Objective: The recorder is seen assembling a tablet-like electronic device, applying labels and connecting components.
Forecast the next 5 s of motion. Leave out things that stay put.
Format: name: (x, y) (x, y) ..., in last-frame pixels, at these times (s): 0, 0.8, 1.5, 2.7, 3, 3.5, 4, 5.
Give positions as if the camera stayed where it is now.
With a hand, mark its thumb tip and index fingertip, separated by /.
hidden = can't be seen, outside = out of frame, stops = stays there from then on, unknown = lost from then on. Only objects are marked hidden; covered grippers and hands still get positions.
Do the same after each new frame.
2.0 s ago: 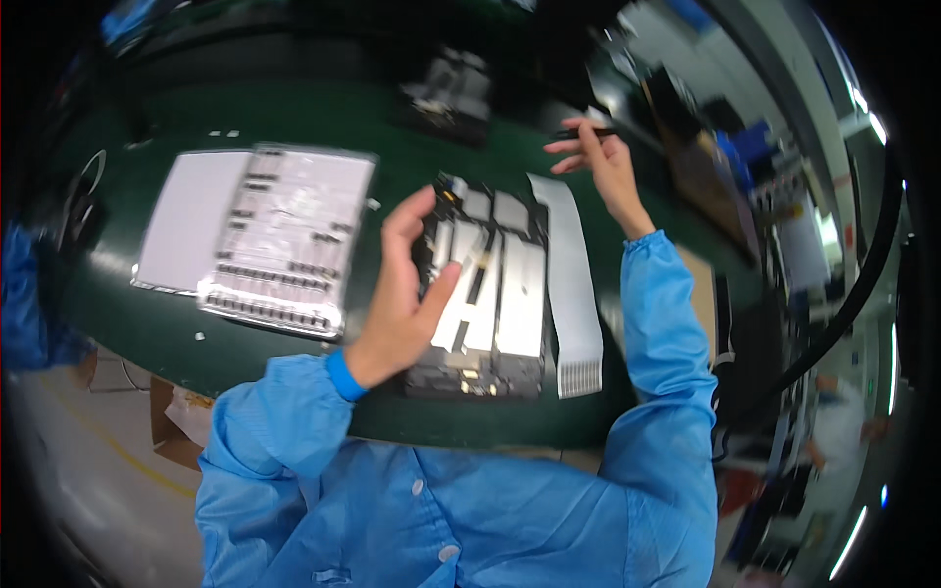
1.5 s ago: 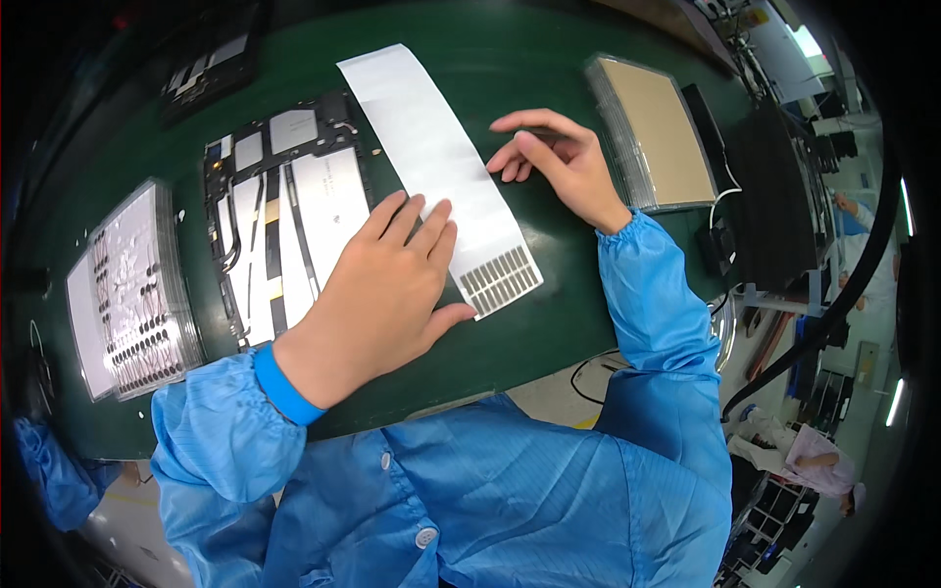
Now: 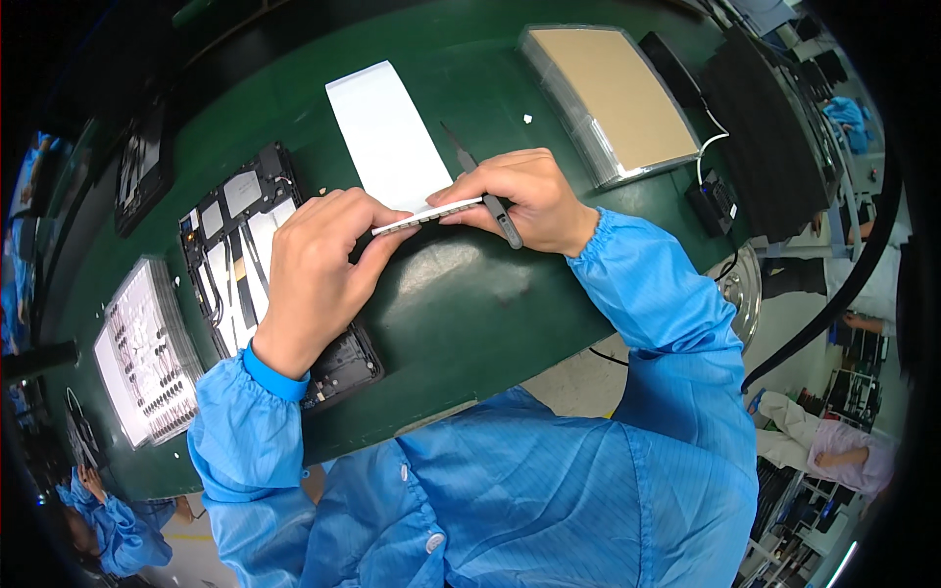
white label sheet: (391, 147) (386, 157) (366, 197) stops
black tweezers: (482, 188) (542, 118) (490, 149) (243, 150) (243, 129) (476, 141) (493, 167) (306, 117)
left hand: (402, 231)/(392, 222) (421, 274)/(423, 228) (443, 295)/(442, 242) (225, 257)/(202, 220) (221, 250)/(215, 222) (321, 280)/(347, 237) (441, 316)/(455, 265) (259, 220)/(250, 187)
right hand: (452, 220)/(447, 200) (492, 109)/(464, 112) (473, 164)/(472, 167) (222, 157)/(244, 162) (217, 148)/(234, 148) (469, 132)/(465, 137) (476, 178)/(477, 179) (289, 113)/(302, 124)

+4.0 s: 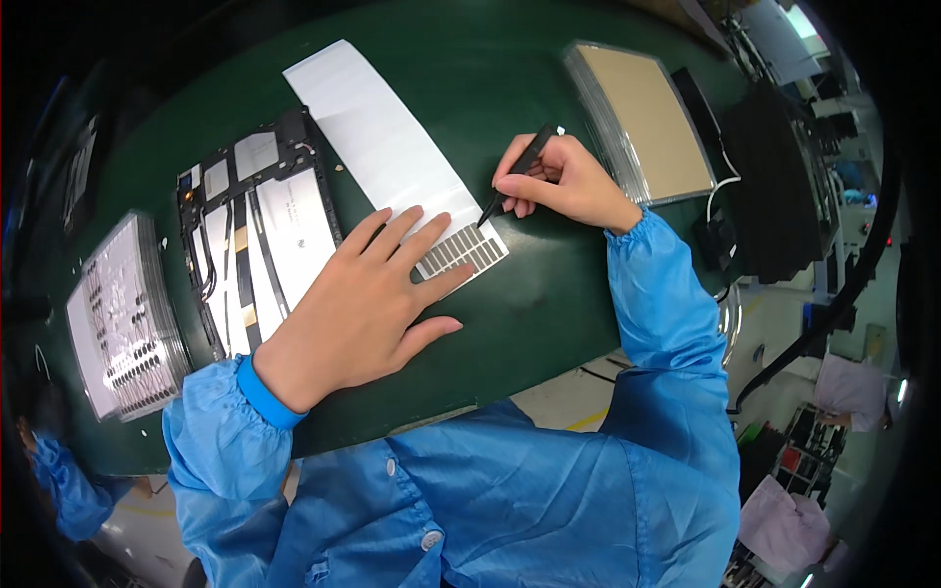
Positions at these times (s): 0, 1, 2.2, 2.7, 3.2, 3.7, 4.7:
black tweezers: (518, 172) (332, 85) (262, 112) (112, 256) (123, 235) (118, 212) (115, 197)
small round wired component: hidden hidden hidden (132, 295) (116, 273) (100, 254) (107, 241)
left hand: (448, 318)/(467, 267) (263, 189)/(259, 150) (85, 288)/(91, 280) (84, 268)/(91, 261) (114, 290)/(110, 281) (97, 276)/(91, 271) (124, 283)/(122, 274)
right hand: (499, 181)/(498, 182) (316, 78)/(325, 92) (242, 134)/(243, 127) (134, 289)/(125, 278) (121, 263)/(114, 244) (110, 242)/(106, 222) (108, 226)/(105, 209)

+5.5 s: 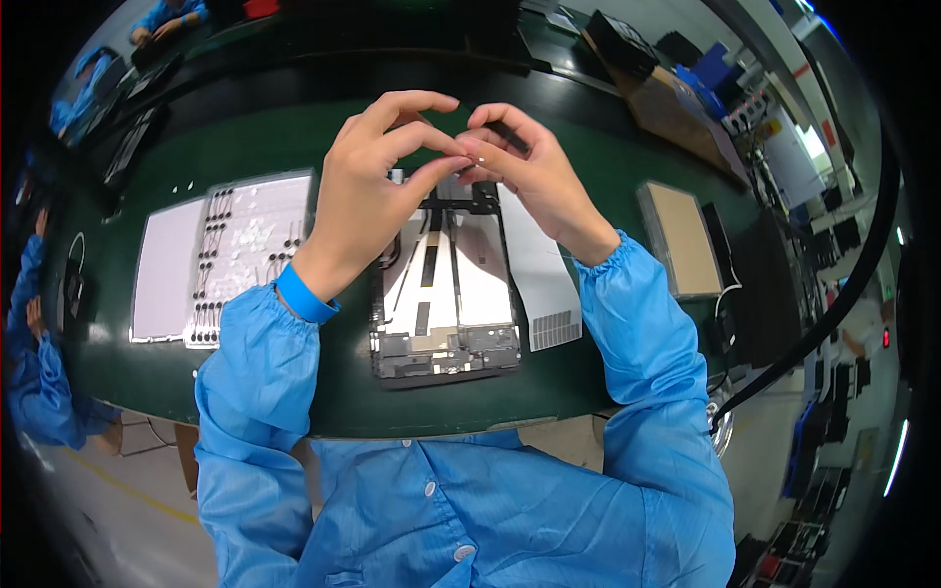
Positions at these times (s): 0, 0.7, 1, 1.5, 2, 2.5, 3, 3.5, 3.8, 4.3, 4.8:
open tablet assembly: (444, 276) (444, 276) (444, 276) (444, 276) (444, 276) (427, 262) (399, 92) (282, 115) stops
white label sheet: (538, 265) (538, 265) (538, 265) (538, 265) (538, 265) (538, 265) (538, 265) (538, 265) (538, 265) (538, 265) (532, 229)
black tweezers: (507, 140) (508, 173) (497, 176) (495, 172) (501, 171) (527, 167) (551, 164) (574, 162) (616, 205) (593, 251) (596, 248)
small round wired component: (470, 157) (473, 192) (474, 203) (472, 203) (475, 199) hidden hidden hidden hidden hidden hidden
left hand: (456, 161)/(452, 148) (469, 207)/(462, 204) (471, 212)/(466, 206) (465, 205)/(459, 197) (466, 199)/(459, 183) (433, 289)/(399, 216) (428, 258)/(403, 211) (435, 303)/(453, 278) (533, 377)/(554, 347) (538, 330)/(553, 299) (545, 341)/(560, 309)
right hand: (471, 141)/(468, 123) (480, 190)/(486, 167) (477, 206)/(473, 168) (480, 207)/(471, 165) (484, 203)/(486, 164) (511, 262)/(536, 230) (446, 74)/(462, 63) (554, 159)/(544, 159) (600, 196)/(586, 193) (582, 252)/(574, 255) (587, 250)/(578, 253)

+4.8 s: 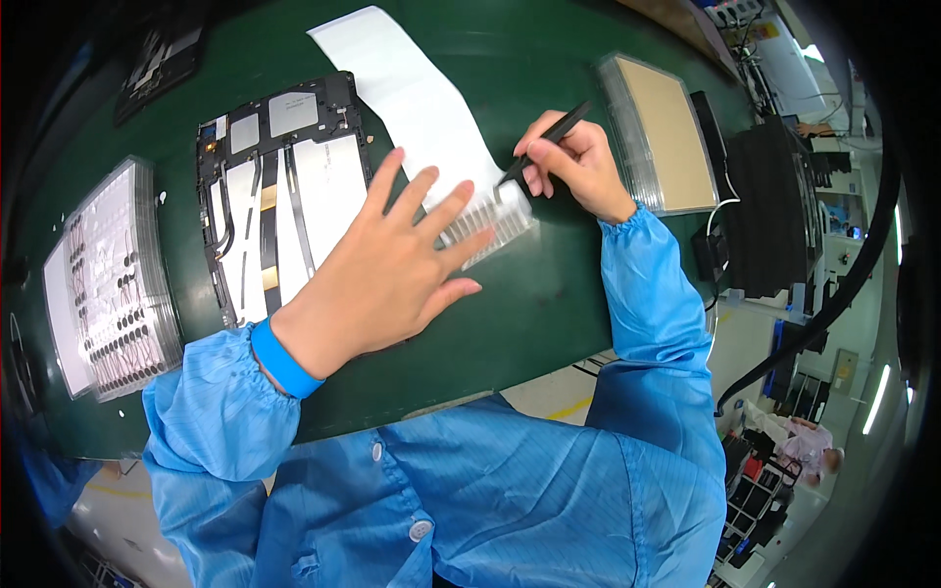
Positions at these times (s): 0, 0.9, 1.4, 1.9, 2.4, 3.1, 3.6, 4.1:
open tablet assembly: (287, 206) (326, 267) (316, 273) (330, 276) (311, 270) stops
white label sheet: (434, 129) (453, 136) (453, 136) (453, 136) (459, 167) (416, 160) stops
black tweezers: (541, 144) (324, 93) (270, 116) (276, 97) (468, 123) (530, 171) (525, 173) (540, 165)
left hand: (472, 288)/(491, 237) (203, 201)/(206, 162) (215, 231)/(217, 209) (225, 241)/(236, 204) (227, 255)/(252, 218) (454, 325)/(483, 256) (461, 317)/(489, 251) (469, 316)/(492, 251)
right hand: (527, 148)/(515, 152) (311, 89)/(316, 93) (250, 114)/(263, 125) (247, 117)/(257, 120) (466, 166)/(449, 140) (516, 174)/(501, 179) (508, 177)/(493, 180) (526, 161)/(511, 175)

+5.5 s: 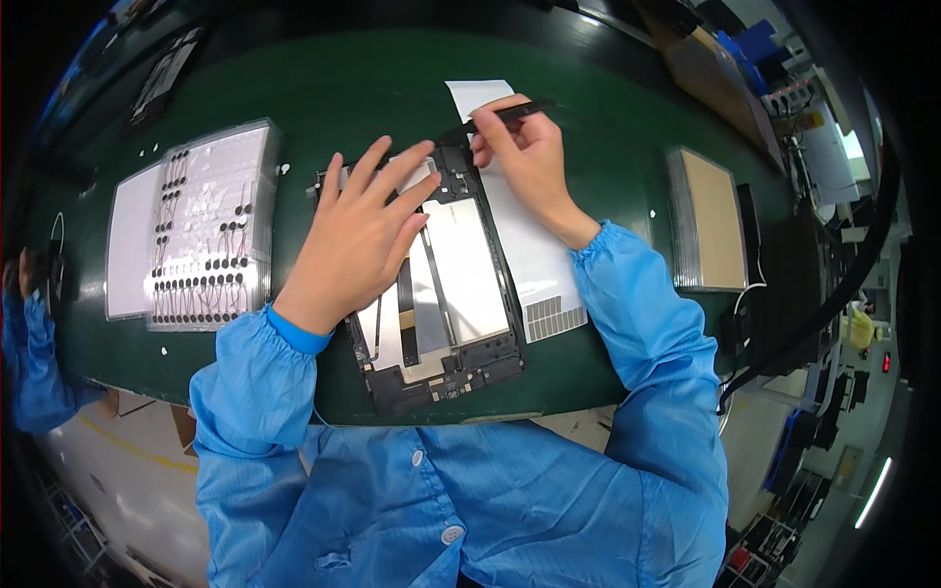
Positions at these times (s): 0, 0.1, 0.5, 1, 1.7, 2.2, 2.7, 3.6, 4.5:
black tweezers: (493, 119) (500, 113) (510, 101) (266, 134) (189, 138) (205, 144) (214, 136) (398, 86) (492, 125)
small round wired component: hidden hidden hidden hidden (180, 185) (183, 192) (187, 177) (346, 118) (450, 167)
left hand: (412, 213)/(431, 178) (415, 214)/(433, 178) (325, 169)/(336, 141) (142, 260)/(149, 250) (147, 234)/(153, 233) (188, 206)/(178, 204) (189, 211)/(184, 207) (333, 125)/(326, 120) (442, 172)/(426, 169)
right hand: (471, 118)/(467, 125) (484, 110)/(477, 114) (513, 89)/(496, 97) (265, 156)/(240, 153) (183, 181)/(177, 165) (182, 185)/(187, 156) (188, 173)/(199, 147) (356, 120)/(361, 98) (454, 166)/(462, 134)

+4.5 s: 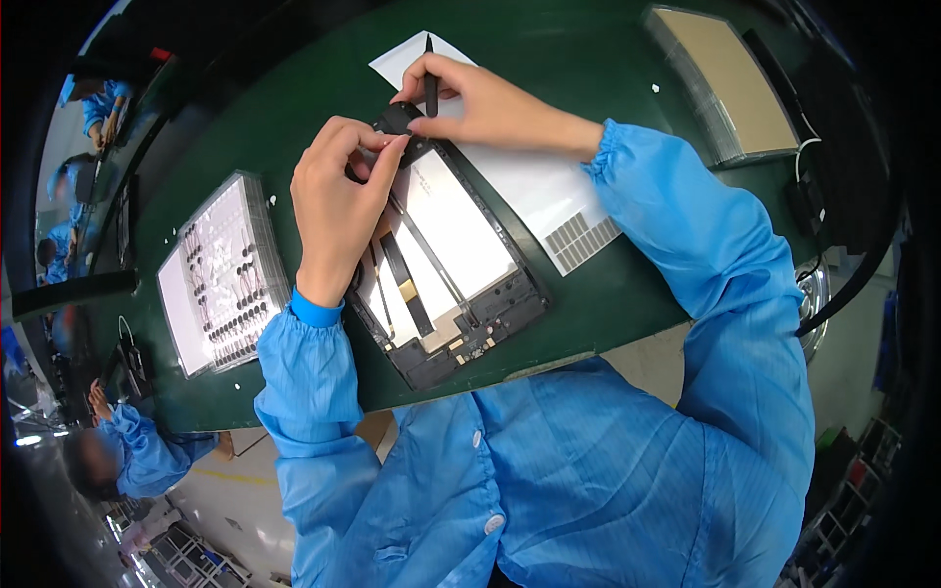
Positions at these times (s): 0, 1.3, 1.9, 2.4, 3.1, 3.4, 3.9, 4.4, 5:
open tablet assembly: (426, 250) (426, 250) (370, 224) (255, 70) (162, 141) stops
left hand: (397, 143)/(381, 148) (407, 159)/(393, 162) (364, 229)/(297, 183) (365, 204)/(343, 163) (424, 226)/(468, 250) (429, 243)/(467, 264) (432, 258)/(475, 280) (437, 259)/(476, 279) (445, 267)/(480, 285)
right hand: (415, 131)/(408, 99) (421, 148)/(413, 113) (464, 199)/(485, 145) outside outside unknown

